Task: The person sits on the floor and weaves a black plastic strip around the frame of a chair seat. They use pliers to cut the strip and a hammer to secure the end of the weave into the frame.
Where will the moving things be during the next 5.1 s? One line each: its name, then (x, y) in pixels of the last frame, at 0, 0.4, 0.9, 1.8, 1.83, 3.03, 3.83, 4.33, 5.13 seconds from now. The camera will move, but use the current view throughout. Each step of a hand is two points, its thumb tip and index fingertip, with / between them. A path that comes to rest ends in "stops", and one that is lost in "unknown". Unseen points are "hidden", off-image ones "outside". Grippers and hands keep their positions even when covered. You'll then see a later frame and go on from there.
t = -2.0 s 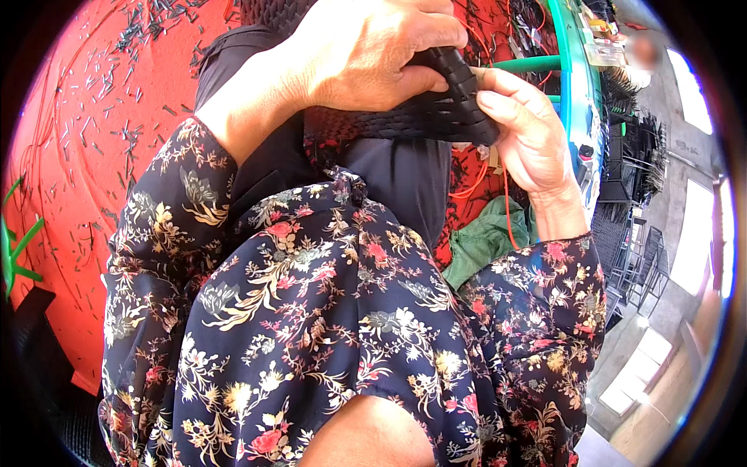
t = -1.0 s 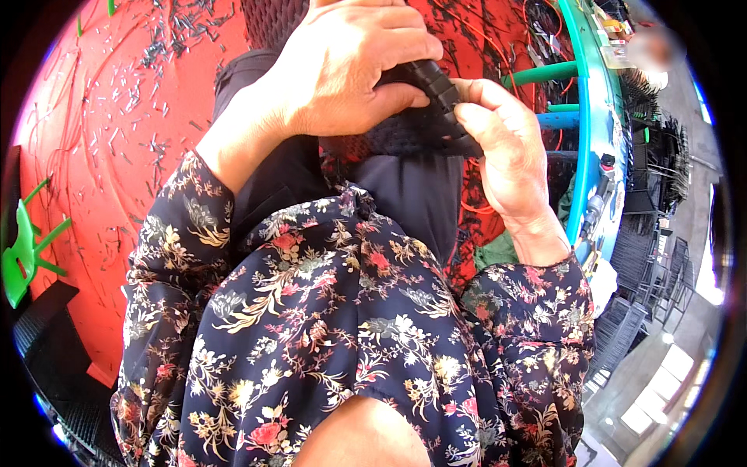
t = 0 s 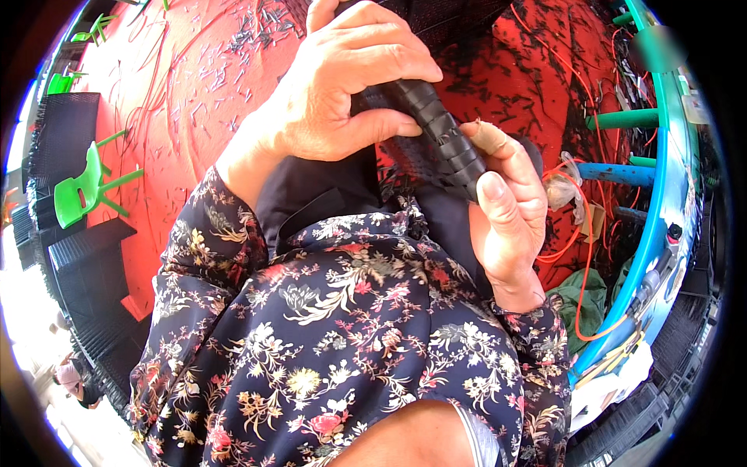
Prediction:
black woven wicker chair frame: (414, 99) (418, 111) (425, 121) (449, 69) (451, 62) (457, 30) (423, 20) (387, 70) (430, 154)
wooden-handled hammer: hidden hidden hidden hidden hidden hidden (625, 317) (575, 172) (605, 198)
left hand: (417, 133)/(437, 75) (426, 141)/(447, 81) (439, 139)/(465, 89) (423, 137)/(440, 87) (411, 138)/(423, 87) (324, 83)/(325, 31) (331, 90)/(344, 44) (390, 89)/(409, 49) (453, 126)/(484, 88)
right hand: (489, 174)/(468, 126) (494, 146)/(466, 116) (483, 149)/(464, 107) (520, 205)/(527, 187) (518, 211)/(524, 194) (591, 331)/(589, 328) (626, 325)/(624, 318) (568, 248)/(591, 207) (599, 276)/(606, 241)

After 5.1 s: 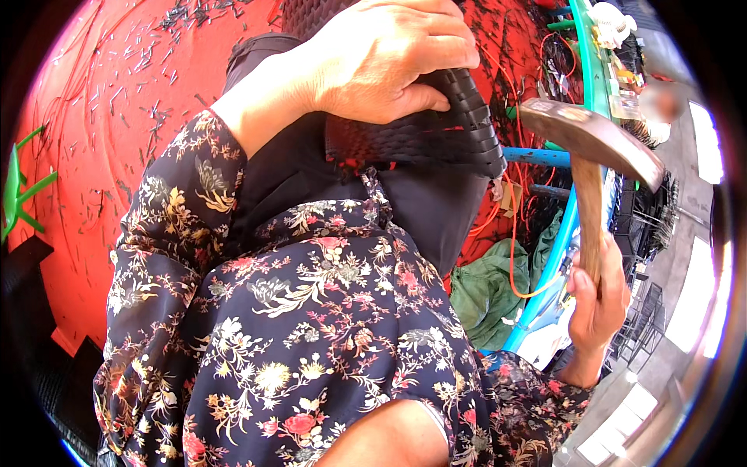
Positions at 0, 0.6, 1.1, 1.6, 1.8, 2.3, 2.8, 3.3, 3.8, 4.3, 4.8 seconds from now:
black woven wicker chair frame: (403, 131) (396, 129) (391, 140) (410, 128) (392, 107) (483, 34) outside (384, 16) (358, 118) (374, 130) (404, 145)
wooden-handled hammer: (588, 193) (551, 188) (559, 168) (550, 191) (553, 215) (553, 265) hidden hidden hidden hidden hidden
knife with pink ribbon: (545, 316) (545, 316) (545, 316) (545, 316) (545, 316) (545, 316) (544, 305) (542, 289) (537, 261) (510, 136) (495, 129)
left hand: (431, 102)/(471, 64) (426, 102)/(461, 58) (473, 118)/(441, 61) (463, 103)/(428, 64) (441, 76)/(431, 62) (391, 86)/(398, 53) (356, 111)/(347, 69) (380, 113)/(376, 72) (405, 114)/(407, 66) (428, 117)/(410, 71) (478, 119)/(501, 83)
right hand: (576, 270)/(587, 236) (546, 266)/(562, 226) (564, 220)/(563, 167) (550, 220)/(556, 182) (551, 232)/(558, 204) (543, 266)/(557, 260) (542, 263)/(550, 263) (548, 290)/(556, 292) (568, 237)/(583, 208) (546, 158)/(513, 122) (539, 118)/(525, 92)

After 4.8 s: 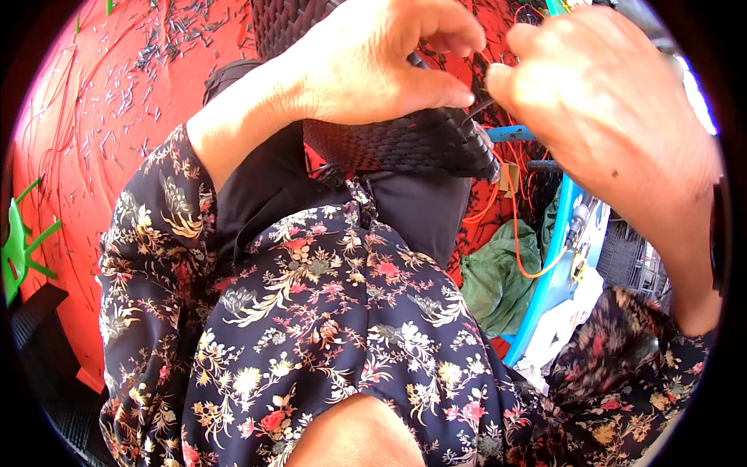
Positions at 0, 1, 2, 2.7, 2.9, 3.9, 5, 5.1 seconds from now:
black woven wicker chair frame: (391, 138) (378, 114) (385, 81) (399, 119) (398, 118) (387, 114) (403, 110) (395, 108)
knife with pink ribbon: (483, 105) hidden (362, 123) (364, 62) (381, 61) (464, 104) hidden hidden
left hand: (464, 98)/(482, 56) outside (304, 112)/(324, 83) (277, 30)/(279, 22) (317, 9)/(308, 9) outside unknown
right hand: (528, 86)/(508, 61) (437, 74)/(405, 68) (466, 137)/(461, 104) (479, 129)/(458, 106) (482, 124)/(455, 103) (479, 109)/(446, 109) (483, 110)/(458, 108) (472, 108)/(450, 108)

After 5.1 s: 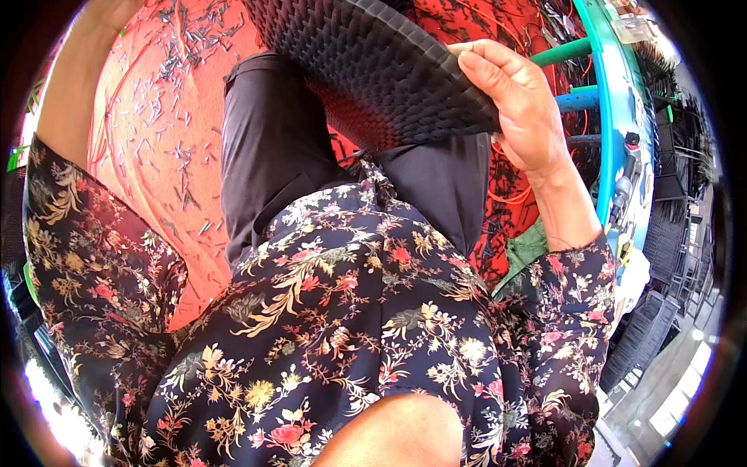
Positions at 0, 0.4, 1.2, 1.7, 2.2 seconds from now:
black woven wicker chair frame: (373, 70) (377, 72) (388, 92) (401, 85) (399, 86)
knife with pink ribbon: hidden (279, 7) (303, 62) (296, 38) (286, 49)
right hand: (464, 56)/(441, 61) (473, 47)/(447, 63) (479, 66)/(437, 61) (474, 60)/(441, 51) (473, 52)/(438, 43)

